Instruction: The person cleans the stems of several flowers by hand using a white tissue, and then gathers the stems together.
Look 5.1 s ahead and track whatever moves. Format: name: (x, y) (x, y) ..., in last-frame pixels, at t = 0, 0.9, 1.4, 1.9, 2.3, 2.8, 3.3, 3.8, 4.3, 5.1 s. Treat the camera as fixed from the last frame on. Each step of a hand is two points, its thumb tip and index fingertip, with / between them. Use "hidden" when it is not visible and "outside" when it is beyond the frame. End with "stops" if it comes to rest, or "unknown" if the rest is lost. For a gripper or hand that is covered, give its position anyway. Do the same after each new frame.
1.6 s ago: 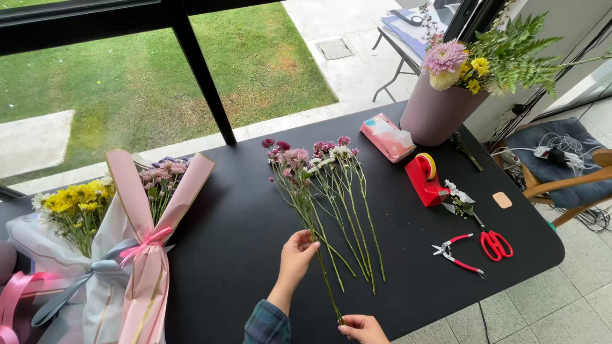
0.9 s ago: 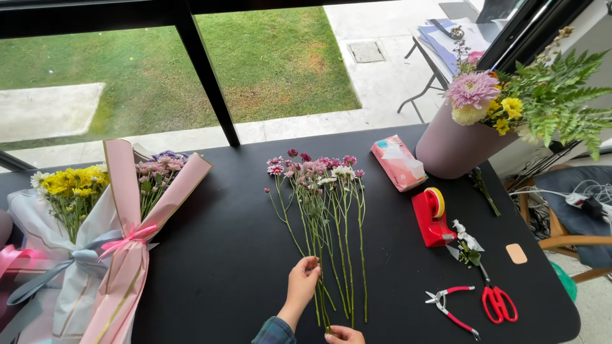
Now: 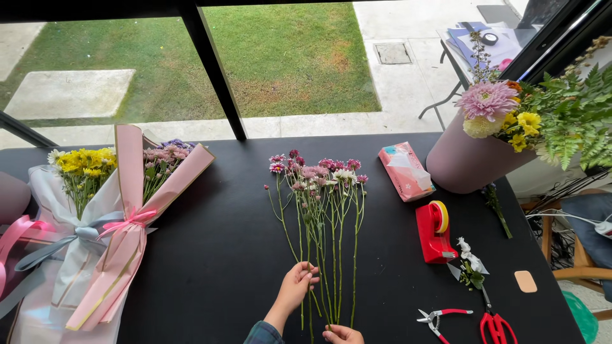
pale pink flower stem: (309, 260) (312, 264) (310, 265) (297, 266) (298, 268) (300, 269) (306, 275) (310, 280) (305, 296) (313, 302)
dark magenta flower stem: (317, 239) (332, 231) (329, 230) (328, 239) (322, 244) (321, 247) (333, 245) stops
left hand: (310, 274)/(315, 270) (309, 295)/(315, 291) (307, 297)/(314, 292) (299, 290)/(305, 283) (300, 290)/(306, 281) (302, 291)/(308, 281) (312, 287)/(315, 277) (327, 296)/(327, 289) (326, 301)/(325, 298) (332, 299)/(334, 297)
right hand: (324, 332)/(324, 326) (329, 306)/(330, 299) (328, 307)/(329, 299) (329, 314)/(330, 307) (325, 323)/(328, 316) (321, 326)/(328, 317) (326, 342)/(325, 334) (369, 339)/(364, 335) (385, 322)/(380, 315) (395, 296)/(392, 294)

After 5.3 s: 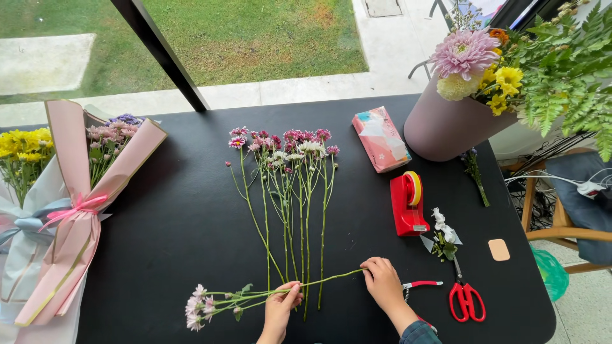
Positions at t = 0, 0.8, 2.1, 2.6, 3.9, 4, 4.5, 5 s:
white tissue: (384, 136) (384, 136) (347, 290) (342, 301) (327, 324) (323, 331) (329, 324) (362, 336)
left hand: (298, 286)/(301, 283) (297, 297)/(299, 293) (331, 327)/(318, 292) (318, 297)/(324, 292) (320, 330)/(313, 332) (319, 329)/(314, 331) outside (296, 305)/(296, 288)
right hand: (364, 270)/(361, 268) (382, 167)/(386, 149) (346, 326)/(347, 311) (370, 330)/(374, 304) outside/(344, 314) outside/(333, 325) (351, 321)/(342, 323) (378, 325)/(371, 315)

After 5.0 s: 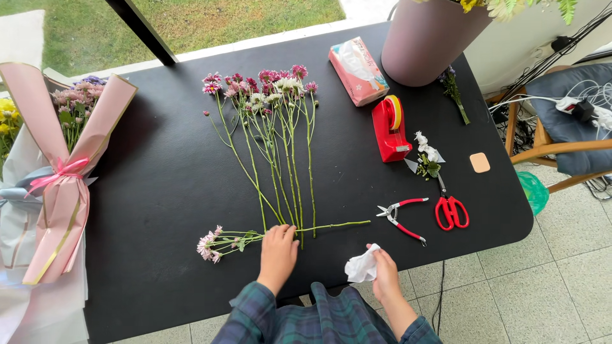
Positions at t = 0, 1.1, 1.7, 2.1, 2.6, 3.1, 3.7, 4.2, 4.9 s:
pale pink flower stem: (279, 233) (290, 255) stops
white tissue: (361, 266) (339, 247) (359, 244) (353, 243) (372, 241) (346, 247) (364, 243) (345, 251) (340, 250)
left hand: (296, 242)/(294, 228) (292, 260)/(296, 252) (294, 261)/(298, 255) (293, 261)/(297, 256) (293, 262)/(297, 256) (292, 262)/(297, 256) (289, 264)/(295, 257) (288, 264)/(297, 255) (294, 258)/(294, 257)
right hand: (375, 251)/(368, 245) (344, 252)/(335, 242) (365, 235)/(361, 231) (358, 242)/(351, 238) (376, 239)/(371, 233) (355, 252)/(344, 244) (368, 235)/(362, 229) (351, 253)/(345, 245) (347, 253)/(337, 247)

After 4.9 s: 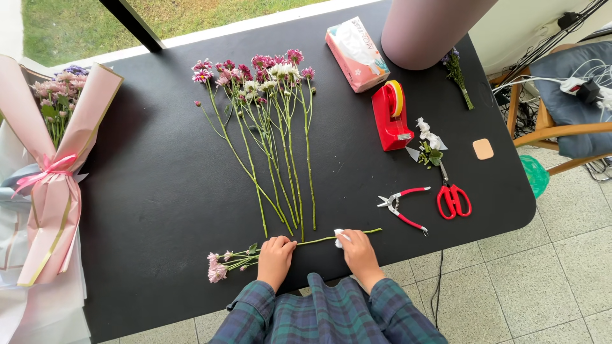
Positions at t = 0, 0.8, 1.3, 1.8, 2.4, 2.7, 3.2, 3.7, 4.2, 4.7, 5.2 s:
white tissue: (339, 238) (367, 235) (379, 232) (355, 233) (363, 233) (355, 232) (321, 247) (341, 244) (358, 239) (375, 241) (381, 238)
right hand: (347, 241)/(337, 234) (372, 239)/(365, 230) (384, 234)/(377, 226) (364, 236)/(354, 228) (370, 237)/(360, 230) (363, 235)/(355, 228) (329, 248)/(319, 246) (348, 245)/(339, 240) (364, 239)/(357, 233) (381, 241)/(374, 235) (386, 238)/(380, 232)

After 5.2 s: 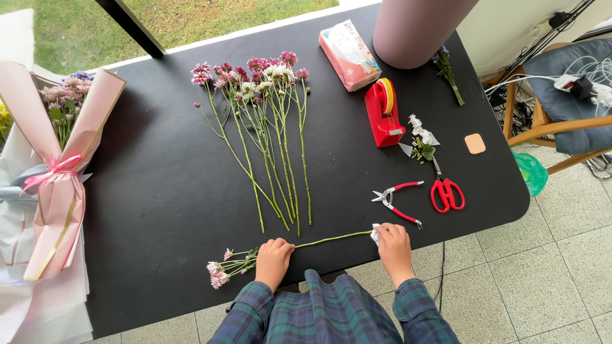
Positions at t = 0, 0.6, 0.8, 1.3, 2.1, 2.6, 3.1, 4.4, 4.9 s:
pale pink flower stem: (291, 247) (290, 247) (290, 245) (288, 243) (284, 241) (287, 243) (287, 242) (286, 242) (268, 230)
white tissue: (376, 234) (377, 237) (389, 235) (361, 229) (386, 232) (322, 237) (322, 236) (373, 226) (354, 237)
left hand: (292, 248)/(292, 249) (291, 248)/(291, 248) (291, 247)/(292, 245) (288, 247)/(292, 242) (282, 245)/(287, 240) (286, 247)/(291, 242) (289, 245)/(291, 242) (285, 246)/(288, 244) (272, 235)/(279, 237)
right hand: (381, 234)/(375, 229) (380, 230)/(376, 226) (395, 229)/(393, 223) (350, 234)/(343, 231) (391, 229)/(389, 222) (323, 246)/(320, 238) (330, 239)/(320, 236) (377, 228)/(372, 221) (350, 241)/(348, 232)

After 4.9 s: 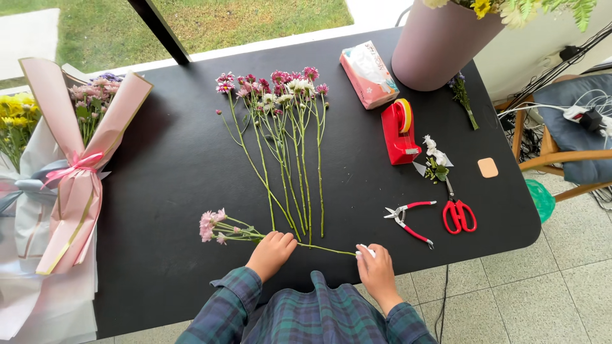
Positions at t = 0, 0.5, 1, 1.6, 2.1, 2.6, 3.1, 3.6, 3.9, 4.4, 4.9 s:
pale pink flower stem: (280, 240) (246, 225) (209, 212) (203, 207) (207, 205) (197, 203) (206, 175) (220, 168) (225, 152) stops
white tissue: (364, 252) (326, 273) (279, 275) (269, 286) (268, 298) (288, 295) (313, 293) (334, 296) (338, 288) (352, 278) (347, 268)
left hand: (283, 245)/(290, 248) (261, 232)/(268, 231) (253, 243)/(257, 238) (240, 238)/(243, 234) (239, 238)/(242, 237) (243, 237)/(246, 237) (237, 208)/(241, 206) (237, 198)/(234, 188) (239, 193)/(224, 180) (319, 190)/(328, 179) (313, 174)/(316, 177)
right hand: (360, 256)/(358, 247) (323, 269)/(320, 267) (274, 269)/(273, 266) (264, 280)/(263, 277) (264, 287)/(263, 284) (291, 284)/(291, 277) (317, 281)/(316, 275) (335, 287)/(339, 278) (339, 281)/(343, 271) (351, 275)/(354, 264) (345, 264)/(349, 254)

